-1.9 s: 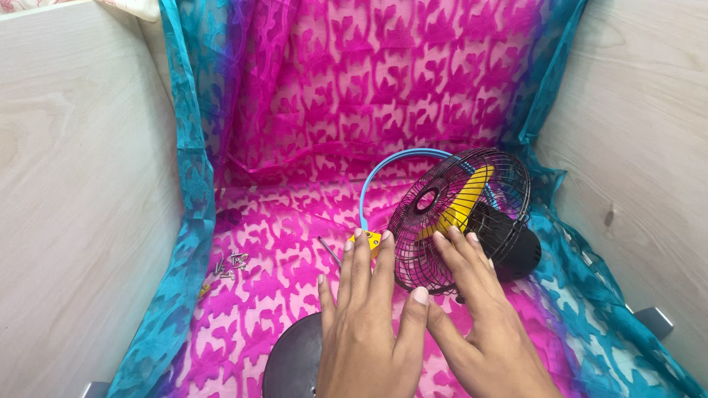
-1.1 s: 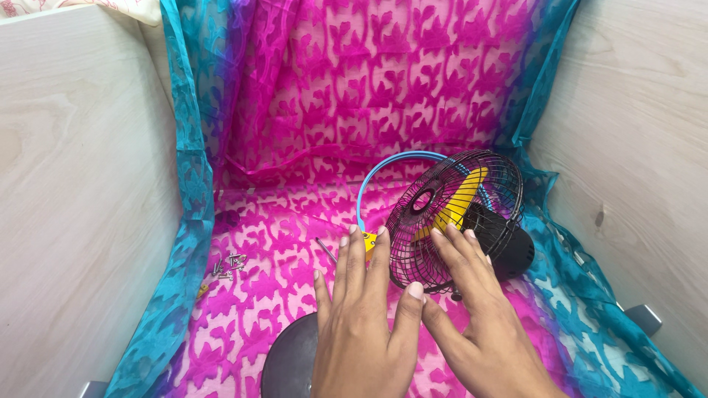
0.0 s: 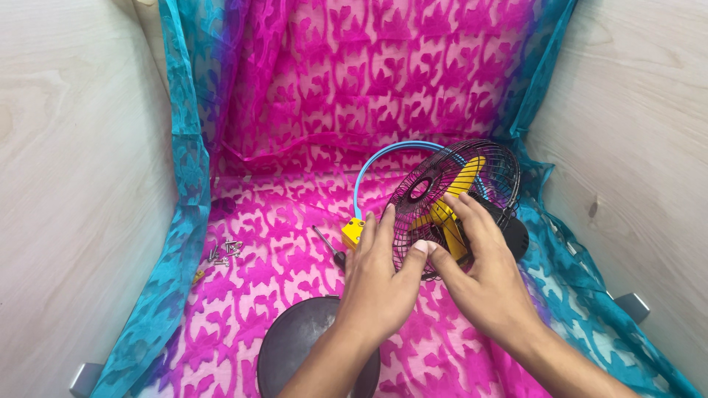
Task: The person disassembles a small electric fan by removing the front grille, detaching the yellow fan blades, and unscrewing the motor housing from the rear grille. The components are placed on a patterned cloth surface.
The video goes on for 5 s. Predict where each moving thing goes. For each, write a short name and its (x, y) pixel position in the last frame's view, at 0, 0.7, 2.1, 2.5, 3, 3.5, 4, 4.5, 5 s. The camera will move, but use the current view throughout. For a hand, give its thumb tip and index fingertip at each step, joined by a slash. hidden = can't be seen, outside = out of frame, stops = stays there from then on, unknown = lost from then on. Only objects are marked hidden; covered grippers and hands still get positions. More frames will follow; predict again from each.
black wire front grille: (435, 199) (435, 199) (454, 209) (457, 206) (454, 211) (456, 209) (451, 223) (456, 242) (448, 226)
yellow three-blade fan propeller: (442, 210) (442, 210) (463, 219) (465, 217) (463, 221) (464, 221) (460, 229) (457, 237) (449, 226)
black fan motor with rear grille: (478, 222) (478, 222) (503, 222) (507, 222) (504, 226) (506, 225) (500, 236) (494, 238) (475, 219)
left hand: (421, 244)/(382, 208) (449, 269)/(420, 226) (485, 290)/(416, 233) (494, 289)/(432, 207) (491, 292)/(431, 211) (488, 290)/(433, 209) (486, 315)/(425, 235) (384, 267)/(402, 288) (425, 269)/(394, 271)
right hand: (431, 247)/(451, 196) (473, 248)/(491, 234) (494, 246)/(497, 251) (495, 258)/(499, 261) (512, 249)/(498, 265) (517, 252)/(512, 267) (526, 200)/(525, 201) (519, 201)/(509, 199) (526, 199)/(512, 177)

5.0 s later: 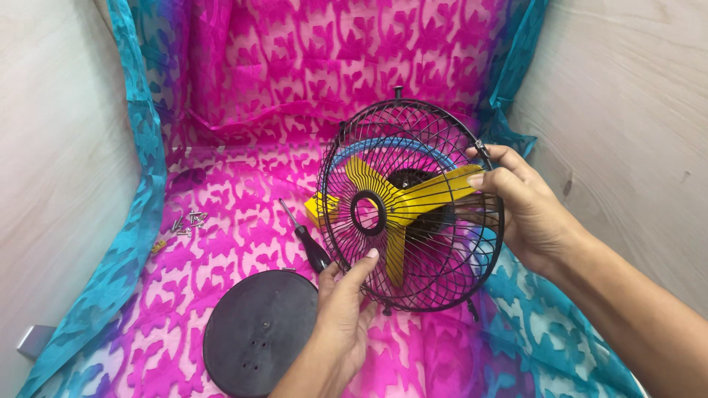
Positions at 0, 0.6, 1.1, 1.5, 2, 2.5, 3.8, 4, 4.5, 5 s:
black wire front grille: (394, 208) (403, 214) (405, 219) (407, 220) (407, 223) (406, 221) (410, 226) (411, 228) stops
yellow three-blade fan propeller: (396, 208) (396, 216) (396, 220) (399, 222) (400, 224) (399, 223) (403, 228) (404, 231) (405, 232) (410, 232)
black fan motor with rear grille: (417, 201) (415, 207) (417, 208) (420, 207) (424, 207) (424, 207) (427, 210) (427, 213) (429, 213) (432, 210)
left hand: (372, 253)/(351, 253) (386, 267)/(335, 252) (378, 263)/(310, 236) (439, 257)/(368, 188) (437, 261)/(342, 197) (437, 258)/(343, 199) (434, 269)/(350, 191) (441, 274)/(348, 187) (442, 278)/(351, 190) (444, 280)/(354, 190)
right hand: (478, 180)/(470, 154) (502, 217)/(485, 182) (500, 240)/(487, 207) (521, 240)/(501, 223) (518, 235)/(503, 236) (514, 233)/(508, 227) (513, 244)/(507, 240) (503, 246)/(507, 245) (517, 250)/(506, 251) (531, 211)/(519, 211)

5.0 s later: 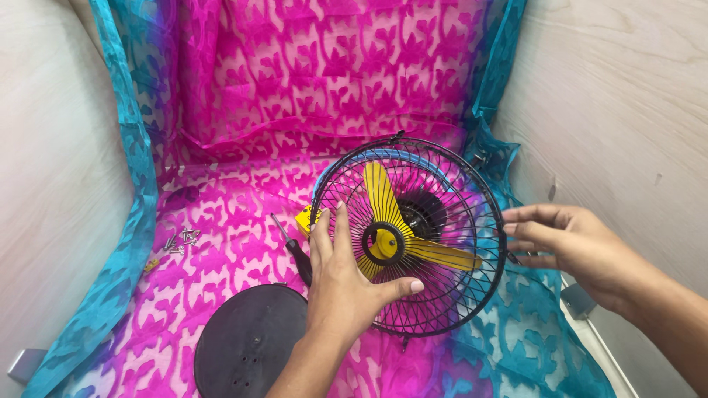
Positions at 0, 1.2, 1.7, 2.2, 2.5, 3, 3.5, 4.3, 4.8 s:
black wire front grille: (396, 239) (398, 246) (399, 244) (396, 243) (394, 233) (321, 235) (184, 238) (225, 209) (236, 207)
left hand: (423, 289)/(336, 202) (424, 302)/(338, 207) (414, 298)/(311, 236) (312, 239)/(333, 243) (299, 235)/(339, 232) (194, 242)/(233, 242) (48, 227)/(156, 241) (198, 244)/(212, 242) (213, 242)/(219, 240)
right hand: (512, 218)/(503, 218) (402, 130)/(412, 156) (426, 143)/(442, 141) (479, 210)/(476, 196) (481, 201)/(487, 180) (420, 230)/(423, 210) (268, 275)/(275, 255) (273, 247)/(271, 216) (276, 247)/(281, 223)

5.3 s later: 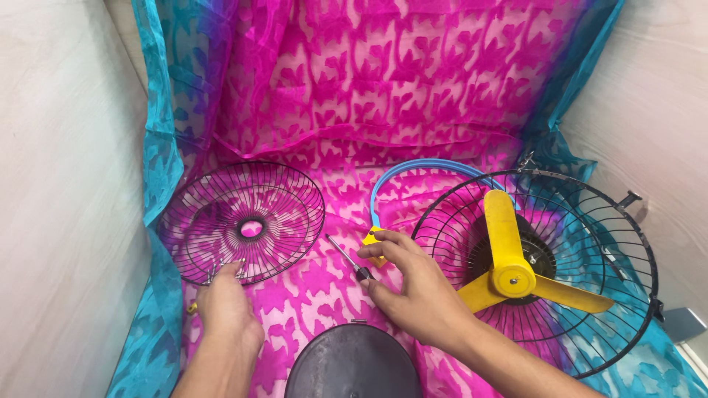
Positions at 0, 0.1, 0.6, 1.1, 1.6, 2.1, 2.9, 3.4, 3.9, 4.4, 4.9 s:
yellow three-blade fan propeller: (512, 280) (512, 280) (512, 280) (512, 280) (515, 279) (536, 274) (535, 275) (538, 277) (486, 282) (343, 292) (272, 241)
left hand: (237, 263)/(236, 260) (244, 258)/(245, 259) (294, 274)/(288, 268) (392, 296)/(397, 285) (477, 281)/(462, 257) (544, 279)/(474, 256) (524, 280)/(476, 254) (530, 280)/(478, 257) (462, 287)/(427, 234) (240, 304)/(263, 297) (207, 275)/(227, 264)
right hand: (364, 285)/(362, 255) (371, 290)/(367, 256) (421, 312)/(416, 281) (516, 294)/(514, 275) (513, 323)/(517, 294) (520, 335)/(514, 296) (547, 275)/(527, 244) (542, 289)/(534, 275) (511, 302)/(480, 294) (410, 305)/(388, 287) (352, 244)/(339, 238)

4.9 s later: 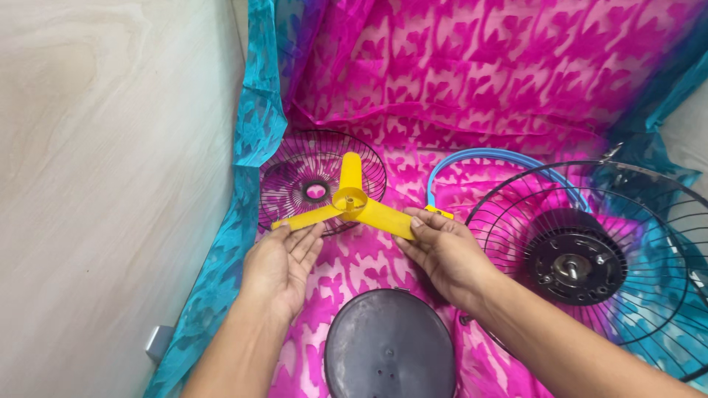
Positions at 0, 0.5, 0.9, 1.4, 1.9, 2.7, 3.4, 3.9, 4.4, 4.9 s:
yellow three-blade fan propeller: (350, 202) (332, 182) (320, 186) stops
black-handled screwdriver: (421, 258) (421, 258) (421, 258) (421, 258) (421, 258) (421, 258) (421, 258) (419, 252) (406, 256) (473, 288)
left hand: (283, 227)/(299, 221) (295, 201)/(304, 201) (310, 200)/(318, 203) (340, 210)/(352, 208) (411, 236)/(424, 232) (510, 262)/(509, 251) (415, 296)/(399, 285) (433, 264)/(418, 293) (399, 262)/(394, 285) (439, 338)/(439, 326)
right hand: (417, 220)/(404, 213) (376, 203)/(370, 194) (361, 206)/(370, 191) (392, 237)/(382, 225) (477, 268)/(463, 256) (680, 290)/(663, 275) (603, 301)/(608, 274) (513, 330)/(501, 310) (521, 307)/(514, 296) (656, 262)/(692, 243)

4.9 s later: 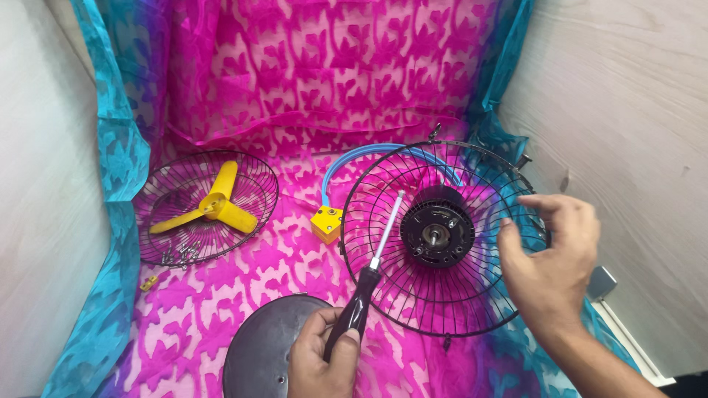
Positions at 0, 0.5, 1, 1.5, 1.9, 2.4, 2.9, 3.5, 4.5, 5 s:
black fan motor with rear grille: (437, 233) (438, 230) (450, 180) (458, 173) (457, 176) (415, 205) (382, 242) (377, 247) stops
black-handled screwdriver: (368, 279) (332, 246) (354, 198) (361, 176) (365, 174) (285, 213) (232, 255) (311, 216) (392, 161) (372, 166)
left hand: (351, 333)/(351, 322) (330, 280)/(328, 282) (374, 214)/(376, 227) (407, 197)/(404, 202) (409, 200)/(403, 203) (337, 238)/(336, 238) (278, 263)/(276, 278) (306, 215)/(329, 231) (356, 166)/(368, 195) (349, 259)/(342, 245)
right hand: (501, 223)/(521, 202) (517, 183)/(501, 205) (529, 180)/(506, 191) (486, 220)/(494, 197) (431, 221)/(463, 174) (383, 254)/(423, 204) (355, 290)/(399, 239) (367, 307)/(398, 234) (402, 138)/(432, 84) (369, 115)/(397, 57)

